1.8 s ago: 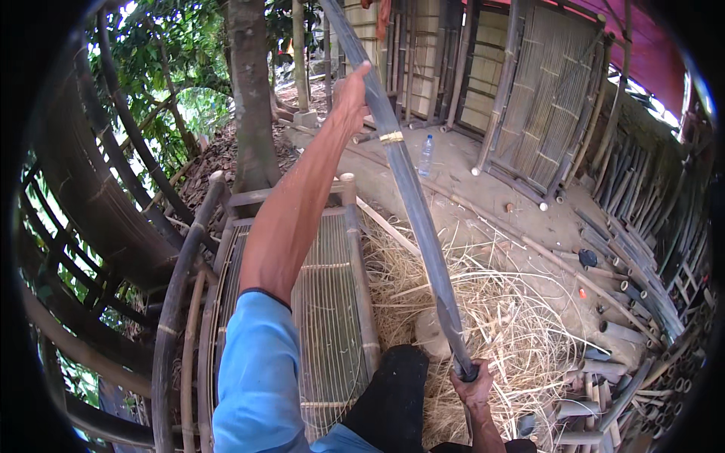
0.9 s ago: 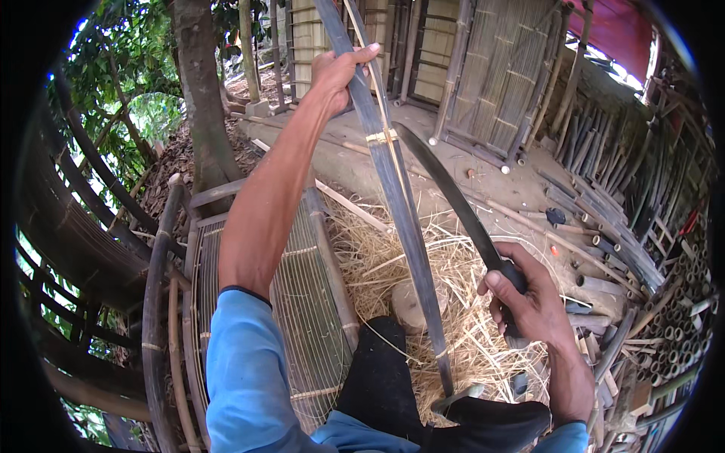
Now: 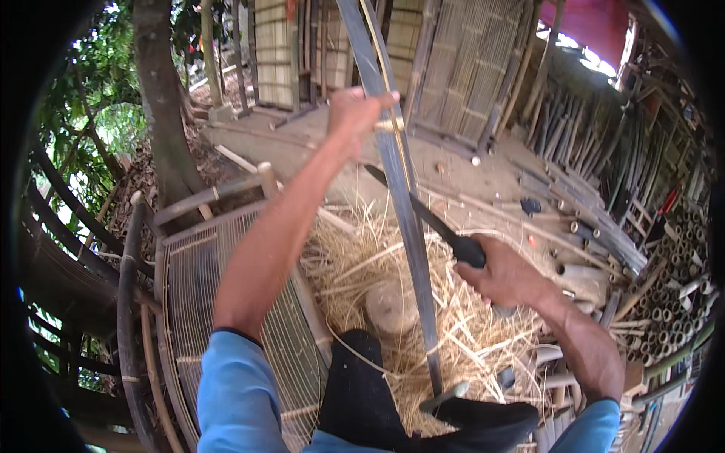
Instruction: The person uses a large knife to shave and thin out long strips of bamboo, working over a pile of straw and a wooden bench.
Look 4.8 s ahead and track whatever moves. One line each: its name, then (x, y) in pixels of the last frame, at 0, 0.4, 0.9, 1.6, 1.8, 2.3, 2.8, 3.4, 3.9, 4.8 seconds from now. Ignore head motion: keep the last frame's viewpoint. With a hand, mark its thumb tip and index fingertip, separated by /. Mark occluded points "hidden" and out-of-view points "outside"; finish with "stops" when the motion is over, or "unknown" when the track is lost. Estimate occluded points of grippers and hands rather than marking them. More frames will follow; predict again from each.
black-handled machete: (436, 223) (434, 234) (425, 265) (435, 321) (429, 299) (447, 369) (429, 343) (443, 331) (526, 290) (500, 208)
wide long bamboo slat: (399, 193) (391, 179) (389, 192) (420, 260) (423, 264) (411, 239) (386, 180) (458, 131) (443, 220) (339, 253)
thin bamboo strip: (398, 127) (401, 120) (402, 136) (434, 240) (434, 243) (427, 220) (383, 141) (502, 129) (456, 197) (467, 279)
left hand: (389, 94)/(383, 100) (405, 89)/(395, 91) (400, 96)/(392, 95) (428, 80)/(425, 85) (432, 73)/(427, 78) (416, 63)/(416, 74) (396, 112)/(375, 112) (503, 158)/(489, 159) (451, 112)/(449, 140) (261, 144)/(282, 174)
right hand: (458, 266)/(465, 254) (465, 275)/(469, 267) (457, 307)/(457, 297) (451, 348)/(460, 339) (446, 330)/(456, 322) (446, 376)/(446, 383) (430, 365)/(431, 365) (446, 364)/(461, 347) (501, 352)/(509, 350) (483, 217)/(485, 225)

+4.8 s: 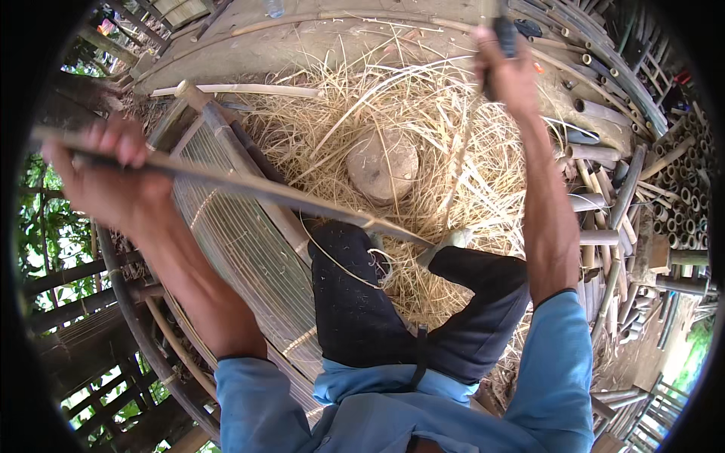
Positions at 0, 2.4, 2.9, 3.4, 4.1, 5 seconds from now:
black-handled machete: (500, 20) (371, 106) (268, 209) (398, 246) (264, 371) (298, 321)
wide long bamboo slat: (215, 179) (448, 130) stops
thin bamboo strip: (468, 130) (241, 122) (218, 284) (220, 313) (289, 381) (284, 357)
right hand: (473, 34)/(480, 47) (439, 195)/(477, 163) (378, 278)/(410, 233) (414, 289)/(425, 268) (343, 390)/(345, 373) (361, 339)/(364, 330)

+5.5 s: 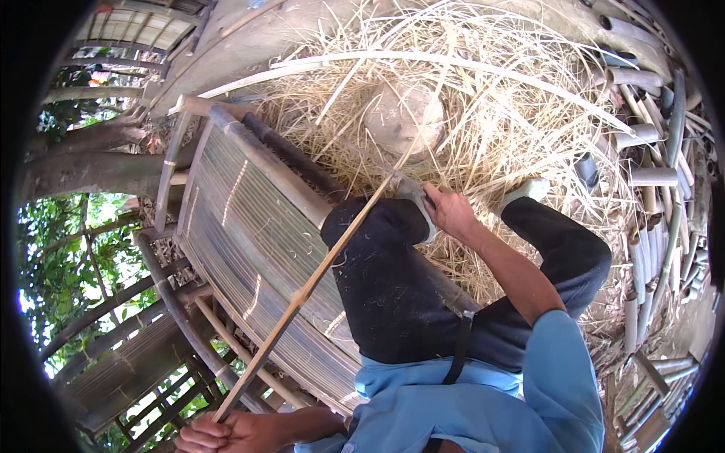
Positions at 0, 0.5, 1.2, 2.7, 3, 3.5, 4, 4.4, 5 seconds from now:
black-handled machete: (406, 187) (439, 161) (270, 341) (292, 327) (332, 254) (432, 156) (362, 239) (304, 299) (410, 184)
thin bamboo strip: (297, 304) (290, 302) (293, 384) (303, 354) (300, 334) (309, 312) (300, 343) (299, 352) (310, 328)
left hand: outside outside/(184, 452) outside outside outside outside outside outside outside
right hand: (425, 200)/(428, 191) (461, 193)/(466, 186) (382, 375)/(381, 358) (388, 342)/(379, 329) (401, 282)/(397, 270) (448, 187)/(447, 177) (407, 276)/(411, 261) (402, 334)/(387, 313) (431, 212)/(437, 204)

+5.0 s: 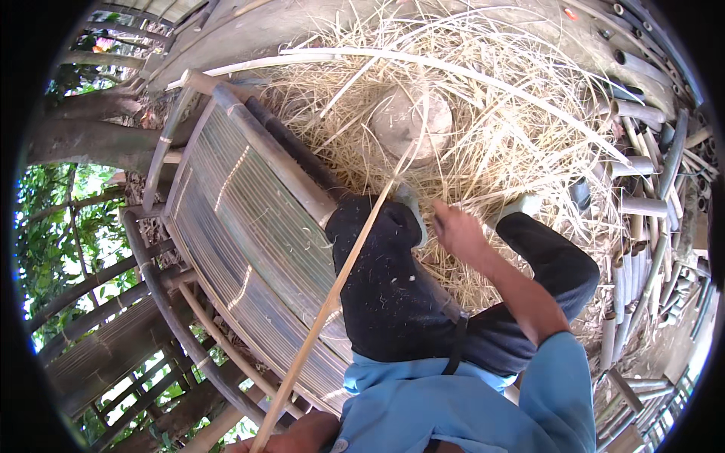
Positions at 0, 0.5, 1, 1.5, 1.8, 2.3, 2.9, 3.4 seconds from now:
black-handled machete: (415, 190) (414, 181) (300, 334) (296, 369) (359, 249) (432, 153) (331, 292) (382, 185)
thin bamboo strip: (317, 328) (302, 340) (325, 361) (321, 353) (321, 329) (326, 326) (328, 352) (317, 292)
right hand: (432, 219)/(438, 212) (438, 222)/(446, 211) (400, 359)/(387, 339) (405, 358)/(391, 351) (425, 285)/(431, 277) (446, 186)/(450, 179) (418, 326)/(414, 314) (426, 219)/(429, 210)

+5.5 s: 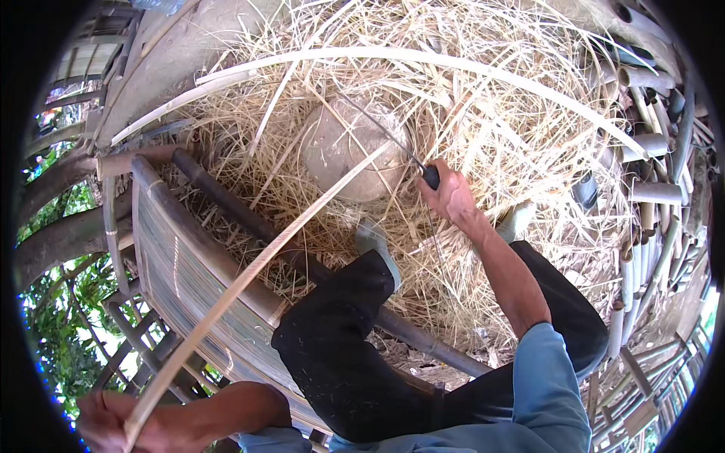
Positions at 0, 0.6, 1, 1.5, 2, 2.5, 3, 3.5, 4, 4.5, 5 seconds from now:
black-handled machete: (387, 134) (414, 147) (409, 148) (402, 149) (385, 146) (378, 139) (332, 164) (390, 167) (427, 167) (438, 135) (409, 148)
thin bamboo strip: hidden (237, 247) (231, 280) (280, 284) (319, 267) (319, 266) (313, 265) (207, 297) (291, 261) (298, 227) (277, 207)

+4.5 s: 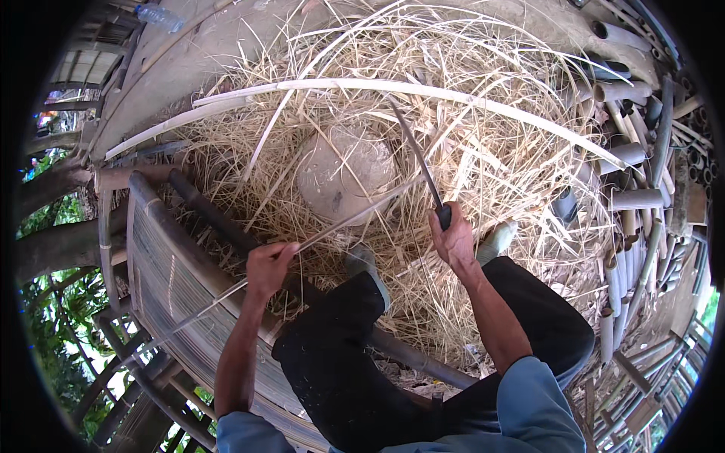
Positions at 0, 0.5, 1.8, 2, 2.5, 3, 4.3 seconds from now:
black-handled machete: (421, 162) (395, 175) (383, 142) (376, 130) (391, 126) (450, 95) (567, 198)
thin bamboo strip: (292, 250) (273, 231) (277, 228) (274, 232) (273, 233) (272, 232) hidden
left hand: (300, 245)/(295, 243) (268, 235)/(261, 239) (270, 234)/(263, 240) (268, 237)/(261, 243) stops
right hand: (430, 216)/(443, 209) (408, 208)/(422, 198) (405, 189)/(418, 177) (396, 185)/(411, 172) (406, 185)/(419, 182) (395, 191)/(414, 178) (439, 346)/(421, 296)

